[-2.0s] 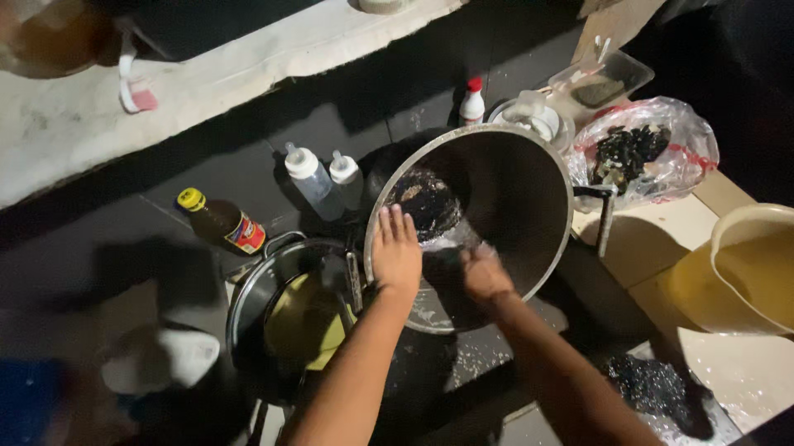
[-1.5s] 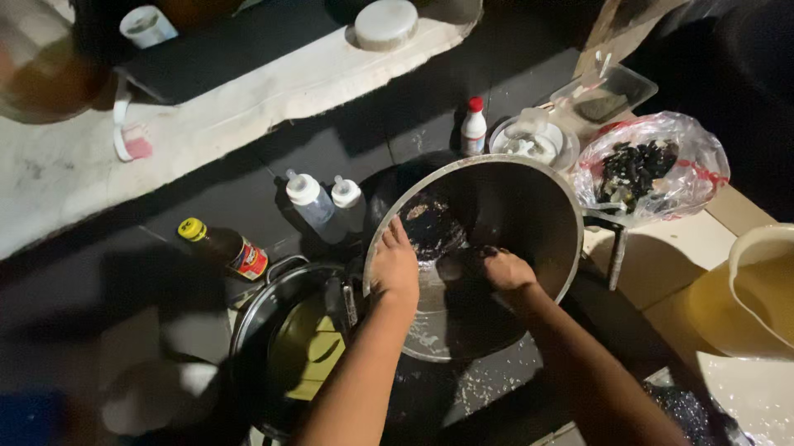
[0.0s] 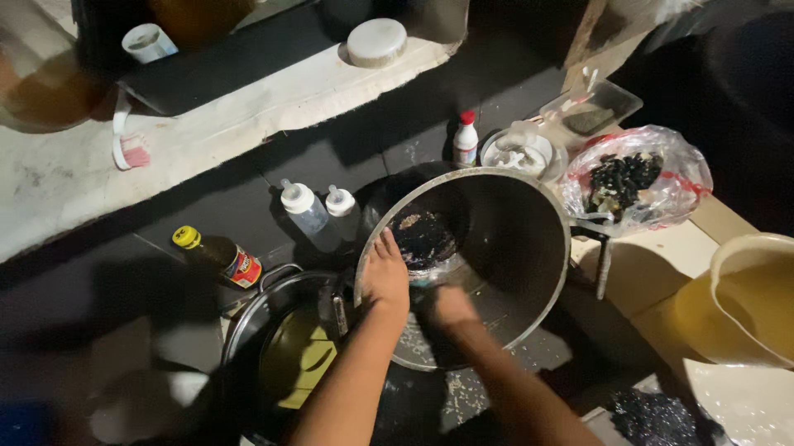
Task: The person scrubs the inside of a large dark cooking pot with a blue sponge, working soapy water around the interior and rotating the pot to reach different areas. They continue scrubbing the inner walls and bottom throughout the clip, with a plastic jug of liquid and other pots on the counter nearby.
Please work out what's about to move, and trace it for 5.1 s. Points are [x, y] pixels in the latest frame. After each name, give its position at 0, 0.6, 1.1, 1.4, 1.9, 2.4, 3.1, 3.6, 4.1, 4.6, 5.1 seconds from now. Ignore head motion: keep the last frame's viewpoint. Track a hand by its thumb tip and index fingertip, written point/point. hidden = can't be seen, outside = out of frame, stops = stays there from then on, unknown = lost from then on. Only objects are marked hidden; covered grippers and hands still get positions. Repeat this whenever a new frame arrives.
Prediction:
large dark metal cooking pot: [463, 268] [457, 259] [460, 255] [456, 261] [482, 262] [466, 264] [456, 257] [457, 252] [457, 247] [455, 243] [456, 264]
blue sponge: [431, 291] [534, 269] [557, 233] [556, 228] [563, 184] [523, 171] [523, 229] [398, 313] [482, 300] [497, 279] [474, 277]
left hand: [389, 257]/[381, 228] [397, 245]/[441, 214] [379, 229]/[364, 187] [374, 224]/[374, 199] [378, 265]/[369, 250] [365, 290]/[349, 280] [380, 311]/[342, 303] [380, 314]/[372, 331] [381, 311]/[374, 327] [381, 311]/[376, 323] [376, 273]/[393, 236]
right hand: [434, 304]/[440, 300] [544, 287]/[561, 283] [582, 245]/[576, 247] [571, 249]/[571, 247] [590, 181]/[578, 191] [550, 158]/[545, 174] [553, 234]/[547, 215] [409, 330]/[413, 304] [480, 318]/[481, 321] [486, 299]/[493, 301] [470, 291]/[475, 288]

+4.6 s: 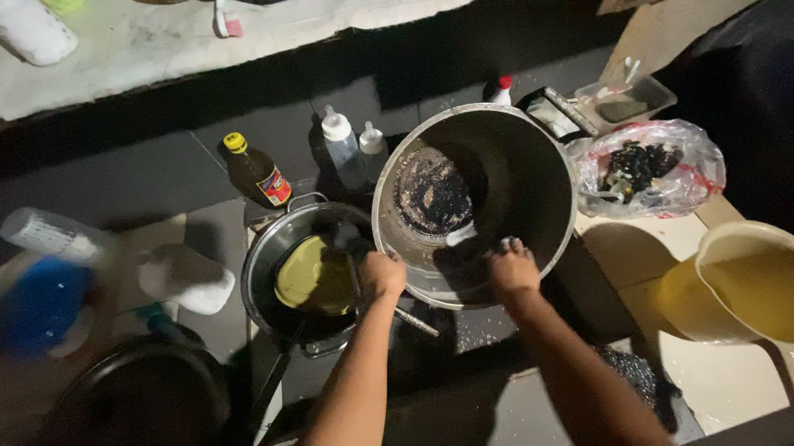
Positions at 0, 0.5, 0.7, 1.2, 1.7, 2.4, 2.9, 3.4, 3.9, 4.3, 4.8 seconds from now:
blue sponge: [506, 248] [485, 246] [498, 238] [475, 242] hidden hidden hidden hidden hidden [588, 215] [555, 242]
left hand: [396, 256]/[389, 266] [402, 206]/[425, 169] [385, 222]/[394, 182] [390, 223]/[388, 213] [393, 226]/[393, 222] [397, 224]/[396, 222] [395, 225]/[394, 225] [395, 222]/[394, 223] [396, 218]/[400, 209] [404, 206]/[406, 171] [400, 163]/[399, 162]
right hand: [493, 264]/[499, 268] [479, 258]/[484, 257] [478, 253]/[486, 248] [469, 263]/[475, 252] [413, 261]/[420, 253] [447, 271]/[442, 266] [399, 266]/[397, 262] [414, 277]/[416, 276] [545, 258]/[547, 243] [569, 207]/[600, 214] [560, 219]/[572, 224]

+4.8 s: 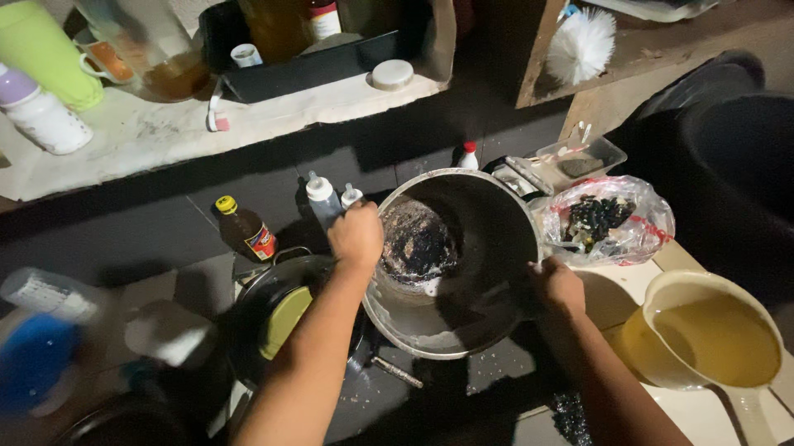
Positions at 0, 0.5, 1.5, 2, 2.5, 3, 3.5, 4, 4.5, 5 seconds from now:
blue sponge: [527, 287] [545, 232] [532, 221] [475, 273] [478, 296] [394, 280] [402, 297] [420, 325] [482, 317] [471, 322]
left hand: [370, 219]/[370, 219] [368, 244]/[357, 245] [381, 292]/[369, 292] [385, 290]/[355, 259] [376, 293]/[361, 255] [375, 290]/[364, 262] [379, 296]/[364, 264] stops
right hand: [529, 265]/[542, 269] [553, 225]/[552, 216] [531, 222]/[537, 211] [472, 284]/[481, 262] [474, 310]/[473, 296] [397, 295]/[401, 279] [400, 315]/[400, 304] [426, 338]/[423, 326] [471, 338]/[478, 335] [471, 350]/[462, 332]

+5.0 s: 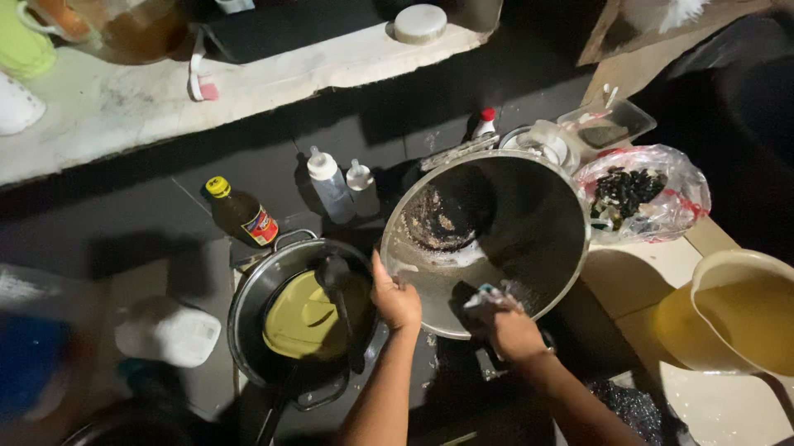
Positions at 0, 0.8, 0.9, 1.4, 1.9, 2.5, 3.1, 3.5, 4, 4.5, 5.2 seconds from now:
blue sponge: [488, 300] [427, 309] [423, 309] [421, 282] [485, 254] [479, 256] [494, 276] [544, 288] [543, 288] [553, 284] [597, 214]
left hand: [400, 280]/[374, 246] [398, 276]/[376, 248] [397, 275]/[375, 246] [399, 286]/[381, 254] [401, 285]/[383, 259] [399, 288]/[381, 258] [399, 287]/[377, 258] [397, 269]/[363, 259] [490, 170]/[473, 119] [492, 150]/[452, 167] [380, 238]/[385, 254]
right hand: [489, 328]/[478, 310] [441, 336]/[417, 315] [434, 340]/[414, 317] [423, 295]/[428, 286] [473, 259]/[465, 251] [473, 268]/[468, 253] [488, 291]/[491, 290] [555, 294]/[554, 289] [554, 297]/[555, 286] [564, 291]/[562, 279] [609, 227]/[613, 210]

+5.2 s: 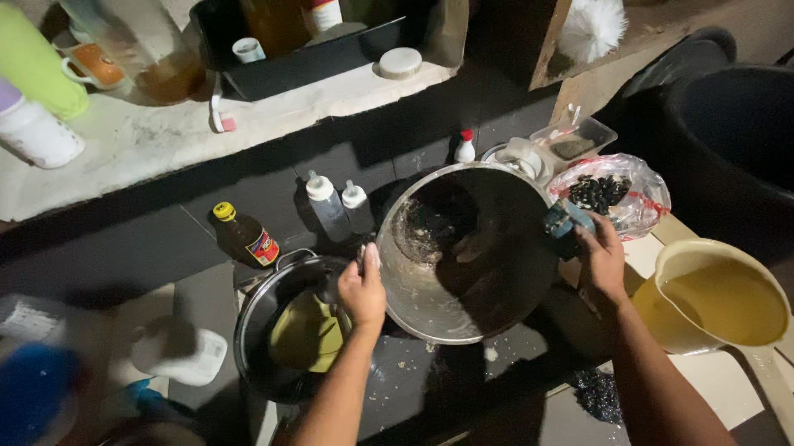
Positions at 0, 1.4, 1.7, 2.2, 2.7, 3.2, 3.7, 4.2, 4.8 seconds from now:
large dark metal cooking pot: [466, 253] [453, 262] [452, 261] [452, 259] [455, 253] [458, 253] stops
blue sponge: [568, 221] [544, 216] [519, 233] [512, 244] [509, 232] [508, 233] [410, 287] [469, 280] [462, 273]
left hand: [370, 249]/[376, 265] [356, 297]/[341, 287] [366, 291]/[345, 274] [385, 287]/[385, 271] [399, 278]/[400, 274] [377, 230]/[376, 188] [381, 235]/[386, 198] stops
right hand: [579, 232]/[582, 216] [555, 230]/[558, 211] [530, 253]/[535, 233] [526, 270]/[529, 246] [535, 248]/[527, 235] [530, 244]/[527, 238] [402, 298]/[405, 293] [441, 288]/[440, 277] [453, 286]/[455, 282]

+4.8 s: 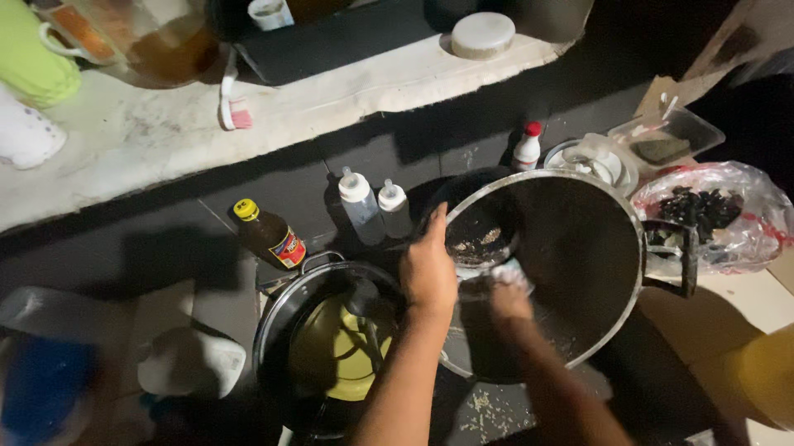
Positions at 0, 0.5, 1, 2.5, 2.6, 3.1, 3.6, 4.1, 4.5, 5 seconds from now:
blue sponge: [510, 276] [514, 286] [511, 280] [447, 320] [453, 336] [454, 338] [471, 315] [515, 271] [449, 242] [506, 239]
right hand: [498, 291]/[499, 286] [504, 309]/[506, 297] [496, 314]/[496, 307] [458, 349]/[451, 328] [480, 367]/[462, 341] [473, 364]/[461, 353] [473, 341]/[478, 335] [510, 290]/[508, 288] [435, 282]/[429, 276] [498, 254]/[498, 256]

